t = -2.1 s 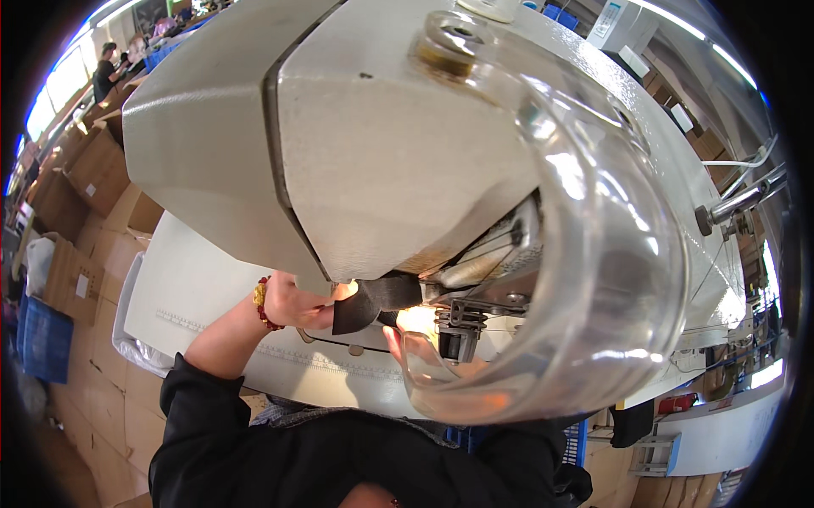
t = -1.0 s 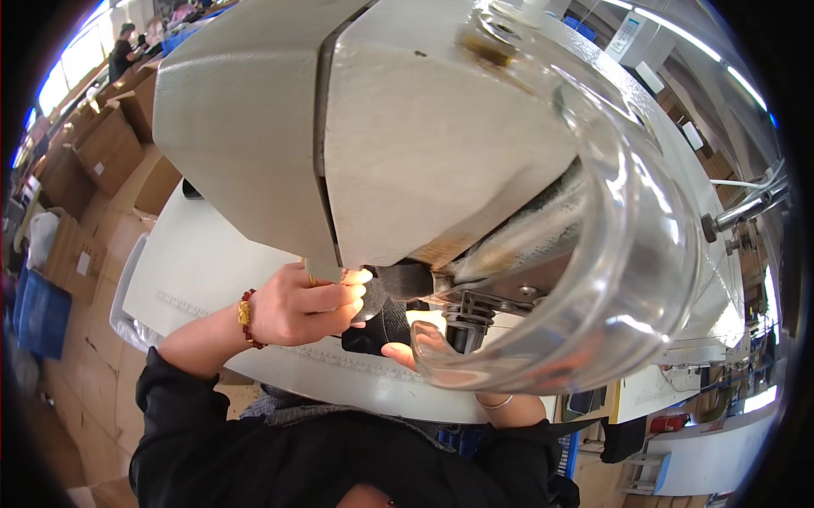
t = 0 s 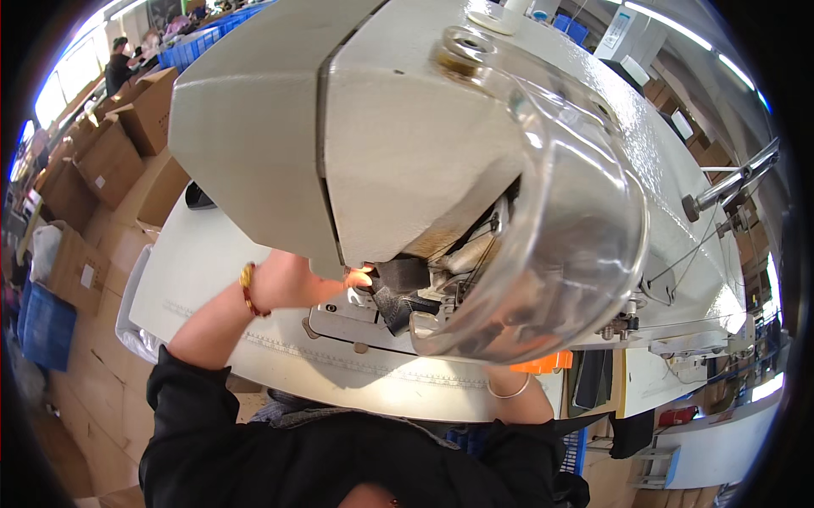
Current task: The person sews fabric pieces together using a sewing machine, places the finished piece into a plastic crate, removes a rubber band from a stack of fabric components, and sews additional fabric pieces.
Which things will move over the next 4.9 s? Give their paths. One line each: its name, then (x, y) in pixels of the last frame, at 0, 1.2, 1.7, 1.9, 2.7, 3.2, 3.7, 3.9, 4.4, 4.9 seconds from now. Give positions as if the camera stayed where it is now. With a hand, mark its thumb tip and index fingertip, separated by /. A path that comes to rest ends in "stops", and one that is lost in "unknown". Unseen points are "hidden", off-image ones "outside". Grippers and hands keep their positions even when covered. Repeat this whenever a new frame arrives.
black stitched shoe upper: (392, 305) (365, 284) (367, 275) (328, 242) (234, 157) (235, 155) (243, 162) (240, 164) (295, 131) hidden
pile of black shoe uppers: (198, 196) (198, 196) (198, 196) (198, 196) (198, 196) (211, 178) (168, 183) (152, 175) (225, 120) (329, 133)
left hand: (366, 290)/(352, 264) (353, 276)/(362, 256) (357, 273)/(363, 260) (349, 233)/(351, 213) (232, 191)/(224, 169) (221, 195)/(217, 153) (227, 202)/(232, 167) (228, 203)/(233, 178) (278, 183)/(282, 158) (363, 130)/(362, 112)
right hand: (438, 315)/(443, 284) (427, 306)/(420, 293) (438, 304)/(426, 293) (441, 308)/(429, 296) (436, 387)/(434, 372) (363, 415)/(397, 373) (288, 388)/(270, 379) (393, 375)/(392, 368) (420, 383)/(420, 380) (436, 394)/(433, 389)

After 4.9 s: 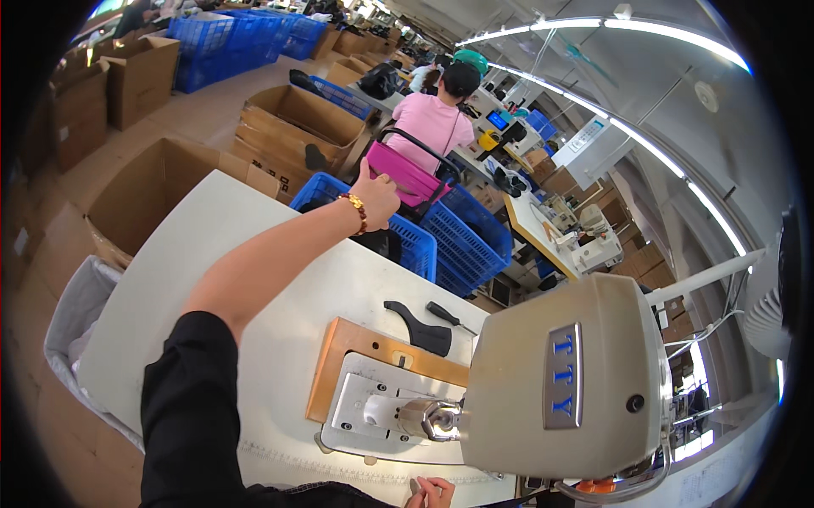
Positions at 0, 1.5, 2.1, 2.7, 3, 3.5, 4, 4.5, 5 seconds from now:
stack of black fabric pieces with white backing: hidden hidden hidden hidden outside outside (340, 477) (258, 454) (248, 476)
thin rubber band: hidden hidden hidden hidden hidden outside (340, 499) (275, 478) hidden
left hand: (380, 228)/(382, 207) outside/(414, 500) (430, 496)/(447, 491) (385, 502)/(405, 493) (394, 505)/(411, 496) outside outside/(334, 468) (235, 455)/(251, 436) outside/(253, 455)
right hand: (421, 488)/(420, 484) outside outside outside outside outside (426, 489)/(447, 465) (280, 481)/(288, 478) (283, 489)/(277, 473)

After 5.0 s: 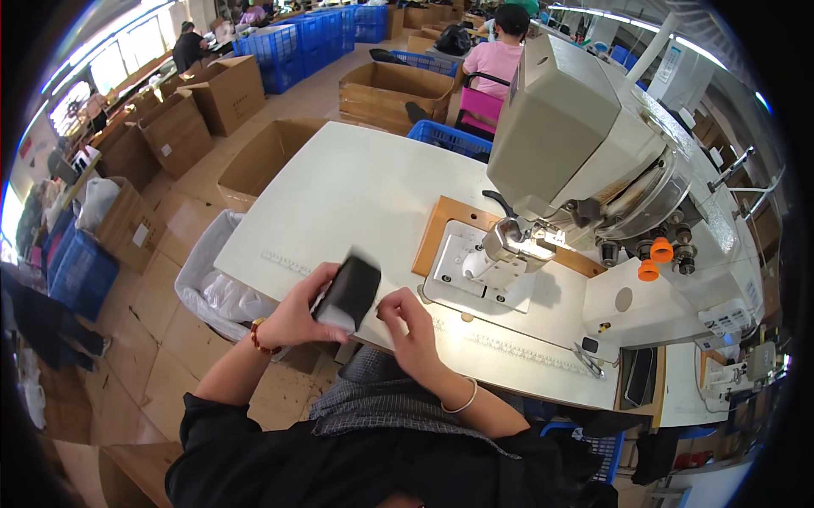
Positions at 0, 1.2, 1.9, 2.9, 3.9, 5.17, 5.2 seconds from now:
stack of black fabric pieces with white backing: (347, 295) (331, 320) (394, 267) (388, 235) (426, 220) stops
curved black shoe upper: hidden hidden hidden (591, 479) (503, 284) (494, 293) (493, 293)
black fabric piece: hidden hidden hidden hidden (396, 217) (503, 267) (502, 267)
left hand: (349, 336)/(355, 273) (311, 334)/(325, 317) (362, 288)/(384, 240) (365, 274)/(392, 236) (413, 236)/(410, 197) (483, 289)/(500, 263) (482, 289)/(499, 264)
right hand: (375, 313)/(374, 302) (343, 351)/(356, 351) (527, 382)/(530, 392) (591, 472)/(597, 475) (522, 303)/(519, 289) (502, 301)/(504, 289) (502, 302)/(504, 290)

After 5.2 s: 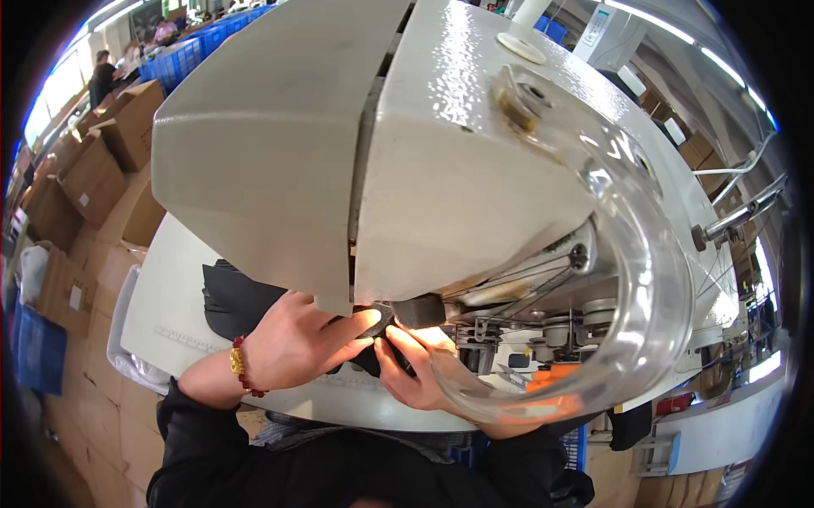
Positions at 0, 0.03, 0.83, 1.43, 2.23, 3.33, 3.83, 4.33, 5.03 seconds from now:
curved black shoe upper: (369, 353) (369, 353) (370, 351) (403, 343) (378, 347) (393, 341) (403, 336) (393, 347) (394, 339)
black fabric piece: (376, 319) (376, 318) (380, 317) (381, 315) (377, 316) (365, 316) (376, 318) (339, 373) (331, 373)
left hand: (355, 350)/(366, 322) (355, 350)/(366, 322) (360, 342)/(372, 315) (366, 338)/(377, 312) (339, 334)/(366, 319) (367, 350)/(378, 316) (380, 341)/(385, 313) (332, 360)/(368, 351) (342, 360)/(366, 340)
right hand: (387, 353)/(382, 345) (387, 354)/(382, 346) (387, 372)/(381, 346) (427, 356)/(434, 315) (409, 343)/(401, 335) (381, 356)/(385, 353) (386, 344)/(380, 336) (388, 341)/(411, 376) (377, 358)/(388, 380)

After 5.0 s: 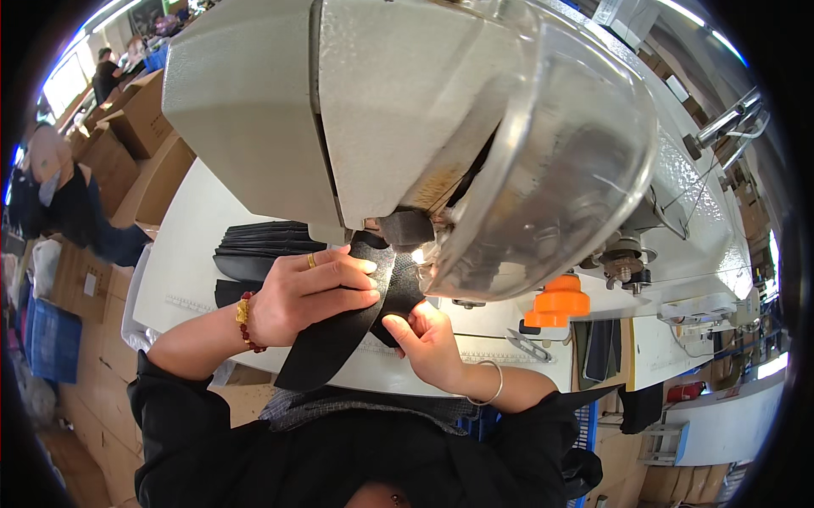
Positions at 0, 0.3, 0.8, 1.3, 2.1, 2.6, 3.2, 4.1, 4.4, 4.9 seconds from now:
curved black shoe upper: (399, 295) (398, 297) (406, 292) (405, 297) (398, 296) (407, 294) (400, 288) (392, 314) (390, 301) (395, 295)
black fabric piece: (334, 328) (341, 330) (351, 326) (351, 326) (352, 310) (357, 299) (367, 288) (376, 284) (378, 269) (380, 261)
left hand: (346, 316)/(370, 294) (343, 319)/(367, 308) (351, 323)/(372, 309) (353, 320)/(371, 306) (368, 278)/(378, 263) (353, 287)/(364, 270) (350, 278)/(364, 253) (362, 316)/(350, 301) (369, 297)/(349, 278) (369, 280)/(357, 264)
right hand: (383, 315)/(394, 339) (383, 322)/(386, 322) (382, 325)/(397, 338) (381, 341)/(379, 331) (397, 329)/(395, 330) (392, 313)/(416, 323) (389, 324)/(416, 327) (395, 352)/(422, 328) (400, 335)/(429, 303) (420, 332)/(436, 305)

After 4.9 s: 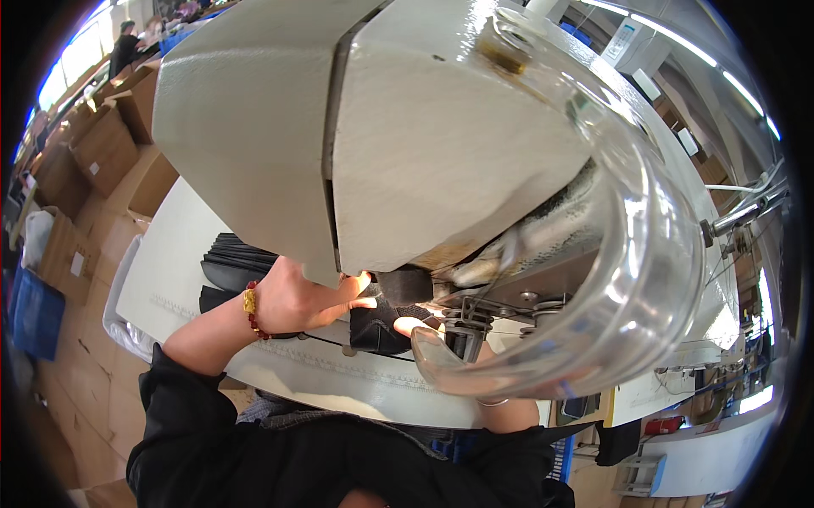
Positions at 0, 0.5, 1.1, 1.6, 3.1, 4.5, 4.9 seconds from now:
curved black shoe upper: (382, 325) (392, 312) (380, 293) (381, 285) (239, 193) (215, 192) hidden
curved black shoe upper: hidden hidden hidden hidden (543, 480) (354, 335) (357, 337)
left hand: (357, 307)/(347, 291) (357, 302)/(353, 276) (365, 284)/(357, 259) (365, 280)/(361, 262) (244, 194)/(239, 182) (341, 322)/(359, 300) (348, 321)/(362, 300)
right hand: (404, 363)/(422, 337) (426, 335)/(441, 311) (402, 322)/(388, 312) (413, 334)/(410, 322) (531, 482)/(545, 469) (382, 335)/(370, 323) (382, 334)/(375, 326)

